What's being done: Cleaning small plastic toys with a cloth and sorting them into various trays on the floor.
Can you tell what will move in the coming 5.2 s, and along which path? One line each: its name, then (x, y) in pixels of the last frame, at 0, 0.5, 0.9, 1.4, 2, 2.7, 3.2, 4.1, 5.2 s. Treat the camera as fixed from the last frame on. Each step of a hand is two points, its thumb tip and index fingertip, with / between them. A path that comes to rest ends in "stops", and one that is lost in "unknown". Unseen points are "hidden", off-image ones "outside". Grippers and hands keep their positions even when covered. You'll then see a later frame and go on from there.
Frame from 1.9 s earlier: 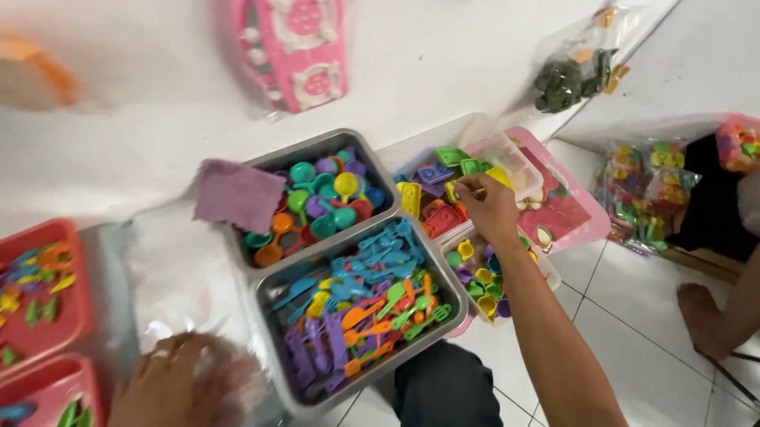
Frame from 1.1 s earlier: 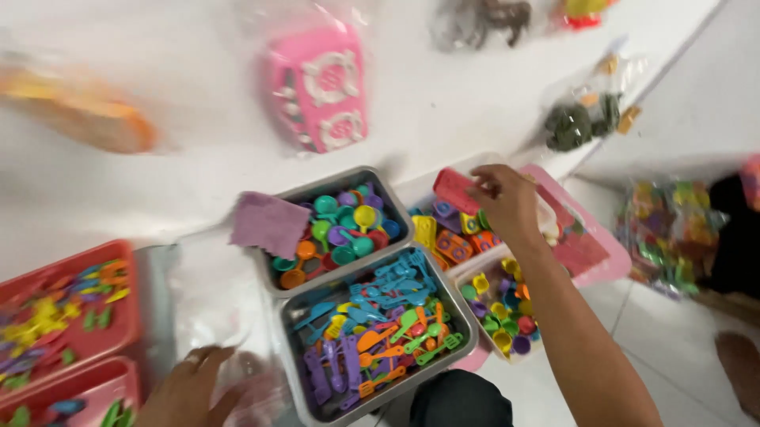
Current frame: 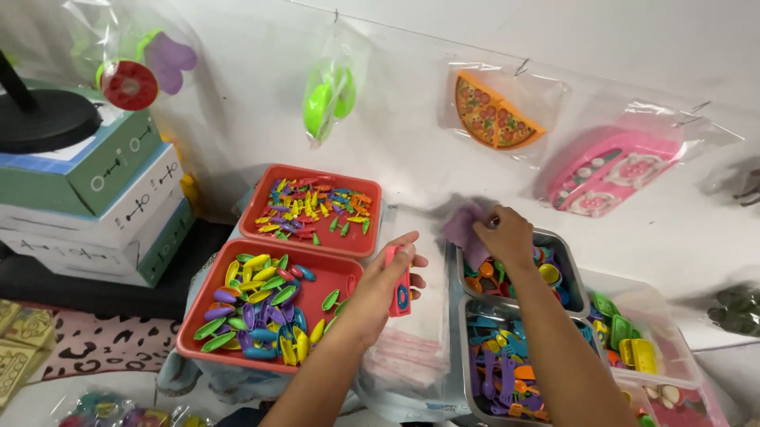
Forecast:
purple cleaning cloth: (467, 231) (400, 287) (397, 292) (405, 297) (412, 315) (433, 308) (411, 316) (403, 333) (429, 329)
small red toy stove with blue burners: (399, 282) (405, 266) (410, 252) (415, 258) (423, 266) (420, 304) (401, 267) (393, 274) (414, 281)
left hand: (407, 248)/(415, 235) (398, 249)/(425, 233) (387, 242)/(425, 226) (396, 257)/(434, 230) (401, 267)/(426, 229) (421, 267)/(437, 240) (381, 254)/(412, 228) (353, 240)/(404, 221) (384, 249)/(437, 236)
right hand: (478, 227)/(486, 223) (403, 320)/(409, 275) (415, 318)/(410, 275) (418, 317)/(418, 273) (422, 315)/(425, 285) (443, 309)/(457, 274) (418, 321)/(441, 289) (406, 338)/(422, 317) (431, 328)/(466, 293)

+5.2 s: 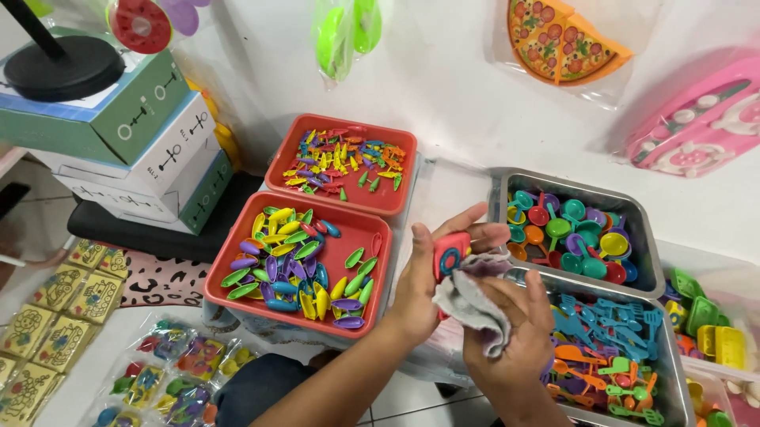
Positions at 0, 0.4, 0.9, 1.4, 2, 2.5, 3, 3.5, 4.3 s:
purple cleaning cloth: (474, 302) (526, 273) (478, 280) (484, 283) (450, 261) (460, 250) (478, 248) (472, 267) (500, 283)
small red toy stove with blue burners: (450, 262) (452, 274) (456, 310) (459, 313) (425, 244) (438, 255) (445, 271) (426, 255) (430, 251)
left hand: (411, 224)/(482, 206) (420, 222)/(479, 213) (451, 237)/(491, 228) (461, 243)/(503, 234) (419, 209)/(459, 199) (415, 207)/(464, 198) (435, 216)/(477, 211) (399, 197)/(442, 193) (385, 202)/(426, 205)
right hand: (471, 315)/(516, 279) (535, 275)/(553, 257) (466, 300)/(469, 271) (476, 298)/(477, 269) (440, 311)/(443, 270) (450, 299)/(450, 258) (462, 293)/(463, 248) (499, 281)/(470, 264) (505, 278)/(513, 269)

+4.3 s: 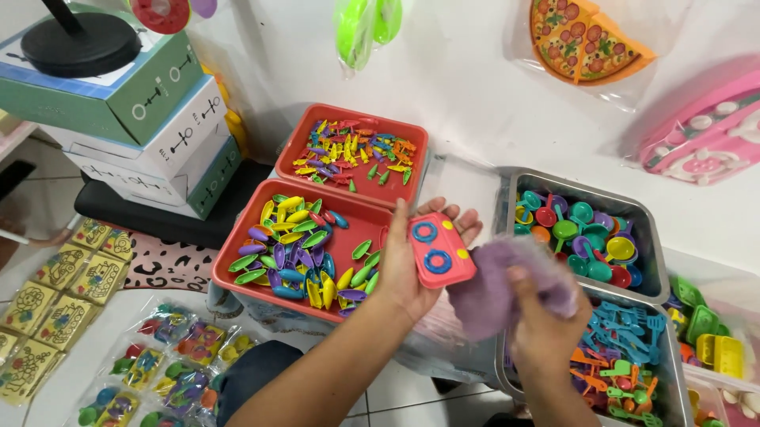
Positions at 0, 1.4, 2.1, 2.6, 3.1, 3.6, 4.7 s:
purple cleaning cloth: (508, 285) (543, 291) (502, 272) (538, 293) (522, 280) (598, 273) (472, 254)
small red toy stove with blue burners: (439, 249) (504, 261) (479, 276) (499, 282) (495, 254) (491, 251) (462, 296)
left hand: (398, 198)/(438, 203) (494, 269)/(491, 239) (475, 263)/(481, 240) (493, 268)/(489, 274) (490, 257)/(493, 243) (484, 253)/(482, 258) (472, 266)/(478, 258)
right hand: (513, 280)/(522, 271) (526, 274)/(546, 261) (499, 296)/(492, 237) (524, 265)/(536, 249) (507, 274)/(512, 248) (676, 258)/(648, 249) (490, 297)/(477, 258)

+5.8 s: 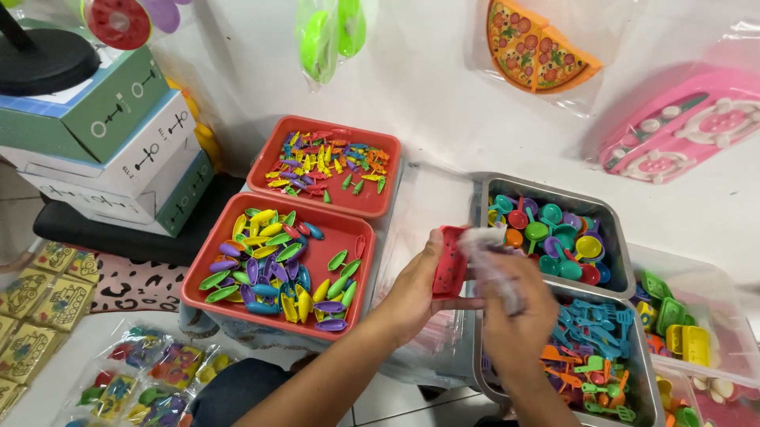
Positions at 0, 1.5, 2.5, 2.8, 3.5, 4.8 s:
purple cleaning cloth: (492, 266) (463, 273) (478, 280) (530, 255) (484, 260) (483, 260)
small red toy stove with blue burners: (450, 262) (449, 257) (465, 261) (443, 250) (457, 268) (454, 288)
left hand: (433, 233)/(471, 232) (428, 238)/(465, 224) (454, 253)/(477, 231) (430, 235)/(454, 214) (449, 254)/(469, 239) (442, 245)/(472, 281)
right hand: (491, 288)/(488, 256) (465, 305)/(462, 262) (480, 292)/(477, 249) (562, 253)/(564, 238) (489, 276)/(513, 237) (479, 286)/(479, 263)

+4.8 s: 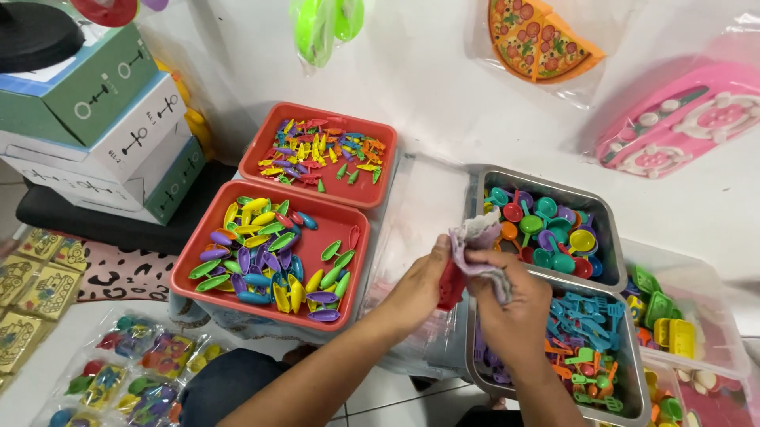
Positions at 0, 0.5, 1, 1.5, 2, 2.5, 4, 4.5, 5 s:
purple cleaning cloth: (480, 253) (464, 259) (468, 276) (453, 280) (514, 252) (459, 254) (452, 273) (453, 279) (447, 282)
small red toy stove with blue burners: (450, 281) (455, 234) (460, 239) (453, 231) (442, 249) (439, 252) (445, 234) (436, 229) (442, 234)
left hand: (439, 238)/(468, 275) (433, 237)/(467, 249) (442, 240)/(486, 247) (422, 226)/(466, 225) (417, 221)/(456, 223) (422, 224)/(463, 220) (418, 221)/(461, 213) (405, 212)/(452, 201) (415, 221)/(461, 210)
right hand: (475, 279)/(476, 256) (459, 296)/(454, 273) (461, 295)/(463, 275) (450, 311)/(442, 285) (531, 265)/(544, 246) (465, 289)/(462, 265) (452, 287)/(451, 266) (466, 299)/(459, 274) (443, 309)/(437, 289)

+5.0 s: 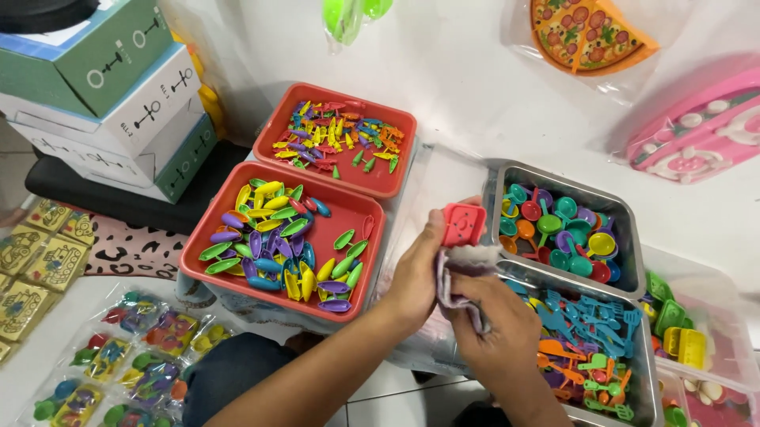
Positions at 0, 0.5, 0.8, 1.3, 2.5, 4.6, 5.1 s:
purple cleaning cloth: (463, 279) (470, 286) (536, 246) (524, 254) (490, 278) (391, 225) (460, 229)
small red toy stove with blue burners: (462, 229) (471, 230) (457, 238) (447, 242) (447, 242) (447, 242) hidden
left hand: (436, 214)/(483, 205) (445, 226)/(483, 207) (448, 221)/(470, 202) (485, 260)/(460, 203) (500, 269)/(478, 262) (364, 220)/(369, 202) (460, 229)/(450, 206)
right hand: (457, 306)/(453, 286) (479, 289)/(477, 262) (563, 259)/(579, 244) (534, 254)/(539, 239) (516, 264)/(526, 258) (620, 406)/(632, 400) (629, 398)/(633, 388)

